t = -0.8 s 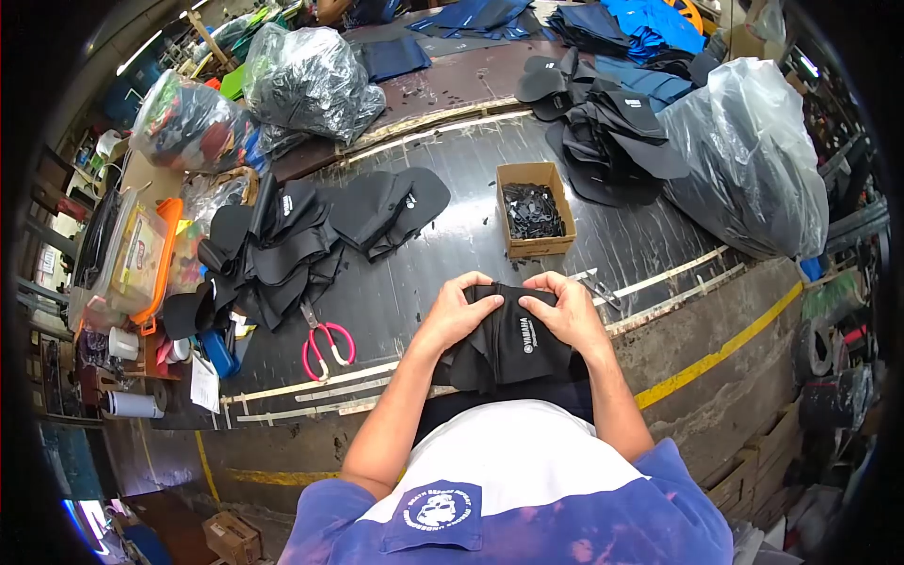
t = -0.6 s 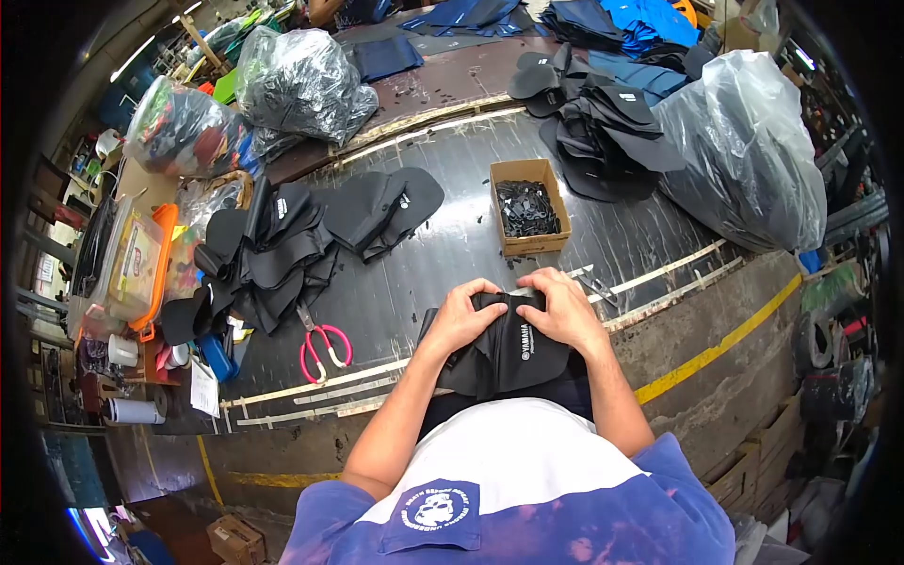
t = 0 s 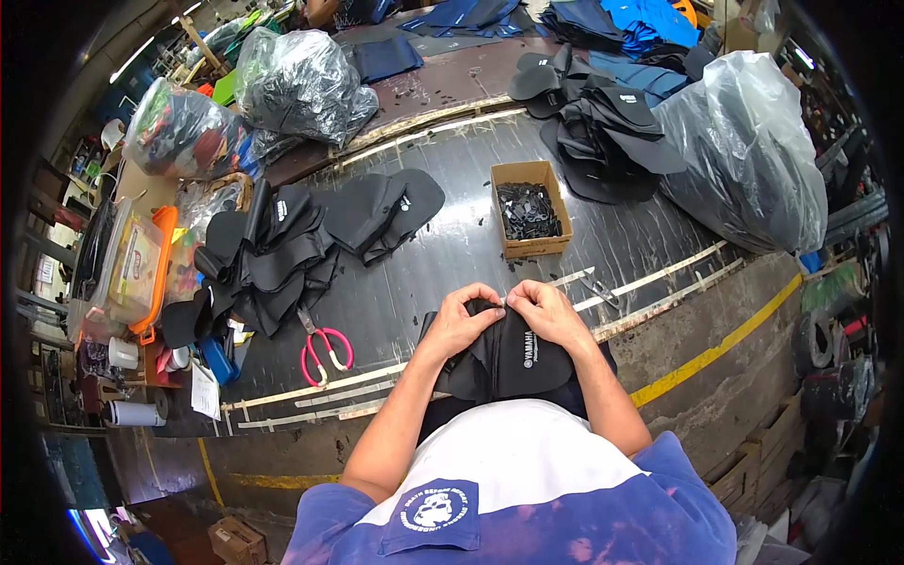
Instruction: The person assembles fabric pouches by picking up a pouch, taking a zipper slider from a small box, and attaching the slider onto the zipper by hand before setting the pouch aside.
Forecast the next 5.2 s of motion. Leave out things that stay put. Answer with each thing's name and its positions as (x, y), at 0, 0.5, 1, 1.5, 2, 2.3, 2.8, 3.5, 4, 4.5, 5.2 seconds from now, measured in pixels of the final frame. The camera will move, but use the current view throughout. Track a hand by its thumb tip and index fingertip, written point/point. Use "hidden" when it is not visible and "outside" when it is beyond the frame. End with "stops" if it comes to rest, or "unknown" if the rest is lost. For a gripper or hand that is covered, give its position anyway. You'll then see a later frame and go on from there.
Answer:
small black zipper slider: hidden hidden hidden (540, 262) (525, 289) (519, 292) (518, 293) (512, 292) (508, 294) (505, 294) hidden
right hand: (512, 300)/(514, 300) (520, 222)/(524, 207) (531, 212)/(529, 202) (546, 264)/(543, 244) (528, 296)/(528, 274) (524, 297)/(525, 275) (525, 296)/(522, 272) (520, 293)/(516, 272) (519, 294)/(510, 278) (516, 292)/(507, 278) unknown

